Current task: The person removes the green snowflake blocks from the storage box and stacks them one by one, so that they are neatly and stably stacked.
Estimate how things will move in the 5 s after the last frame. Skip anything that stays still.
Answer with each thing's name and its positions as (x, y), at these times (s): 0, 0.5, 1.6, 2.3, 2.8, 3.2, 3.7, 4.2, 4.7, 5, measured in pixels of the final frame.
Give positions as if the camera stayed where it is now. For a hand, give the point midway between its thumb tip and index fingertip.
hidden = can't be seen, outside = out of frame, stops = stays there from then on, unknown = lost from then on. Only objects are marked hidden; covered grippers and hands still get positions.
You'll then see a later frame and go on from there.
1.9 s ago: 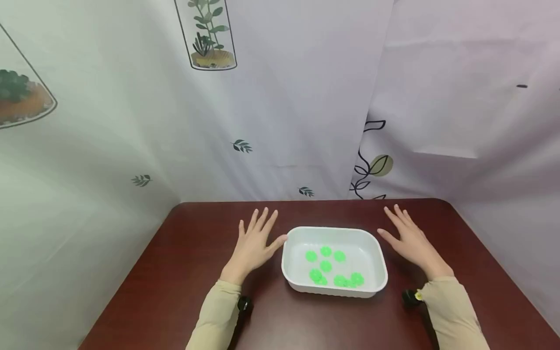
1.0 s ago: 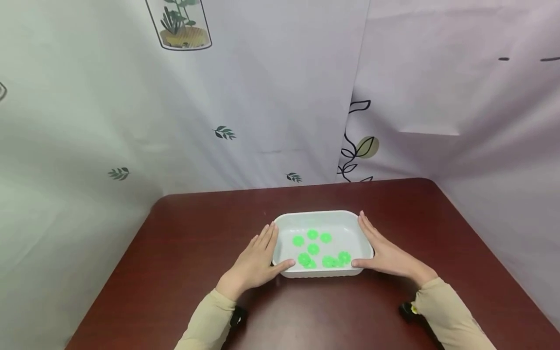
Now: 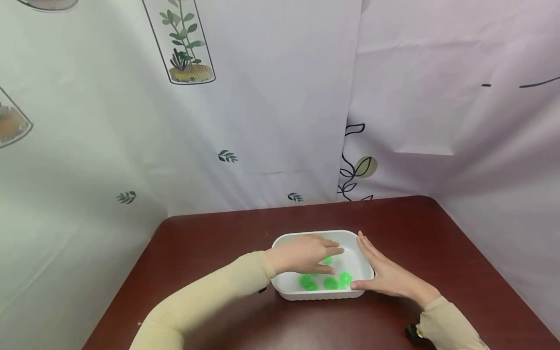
green snowflake block: (346, 278) (346, 278) (344, 279) (338, 261) (309, 226) (275, 212) (255, 204) (248, 215) (250, 233) (250, 236)
left hand: (337, 266) (355, 279) (341, 282) (337, 259) (305, 225) (269, 212) (249, 202) (242, 213) (242, 230) (242, 234)

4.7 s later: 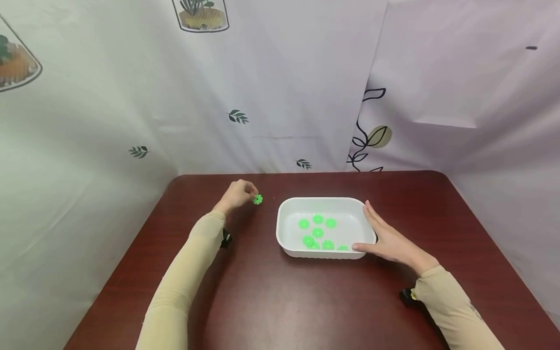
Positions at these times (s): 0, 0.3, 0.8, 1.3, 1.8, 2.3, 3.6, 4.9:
left hand: (250, 196) (249, 200) (249, 201) (249, 201) (249, 202) (248, 203) (307, 192) (346, 249)

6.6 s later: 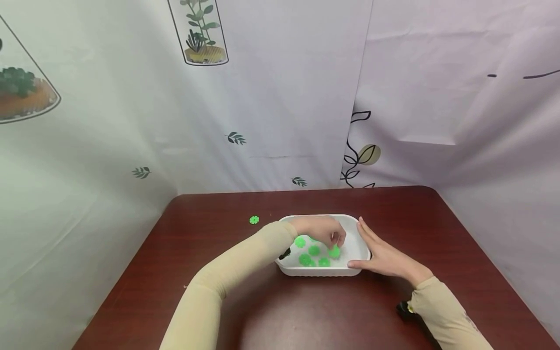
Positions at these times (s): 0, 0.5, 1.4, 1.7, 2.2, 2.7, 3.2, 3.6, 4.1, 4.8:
green snowflake block: (335, 252) (324, 232) (278, 201) (261, 200) (254, 210) (255, 216) stops
left hand: (333, 250) (322, 231) (274, 199) (255, 198) (245, 208) (246, 216) stops

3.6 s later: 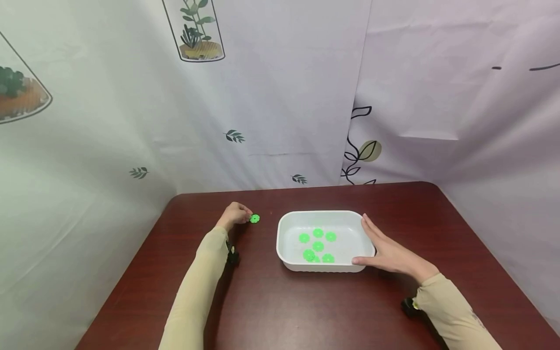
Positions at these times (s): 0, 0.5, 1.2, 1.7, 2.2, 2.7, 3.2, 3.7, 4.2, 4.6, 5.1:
left hand: (246, 217) (246, 217) (247, 216) (248, 216) (248, 217) (249, 216) (249, 217) (249, 216) (250, 216) (247, 212) (263, 198)

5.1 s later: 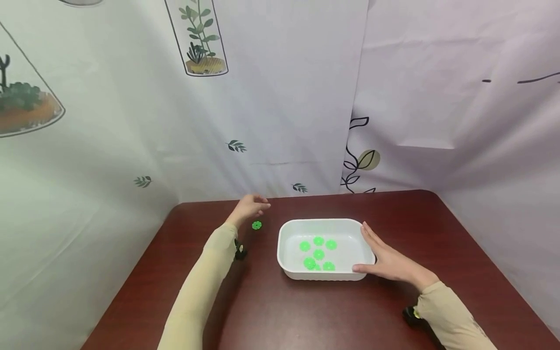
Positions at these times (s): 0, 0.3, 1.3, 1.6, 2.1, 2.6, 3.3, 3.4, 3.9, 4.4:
left hand: (264, 205) (283, 200) (337, 234) (335, 238) (330, 241) (329, 246) (333, 252) stops

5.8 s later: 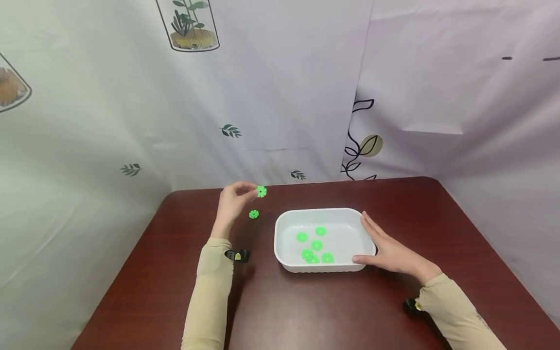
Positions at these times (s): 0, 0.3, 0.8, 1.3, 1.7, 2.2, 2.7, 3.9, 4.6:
green snowflake block: (261, 192) (254, 198) (254, 210) (254, 211) (253, 212) (254, 214) (254, 213) hidden (255, 215)
left hand: (252, 191) (244, 199) (244, 209) (244, 211) (243, 213) (243, 213) (244, 211) (283, 209) (300, 240)

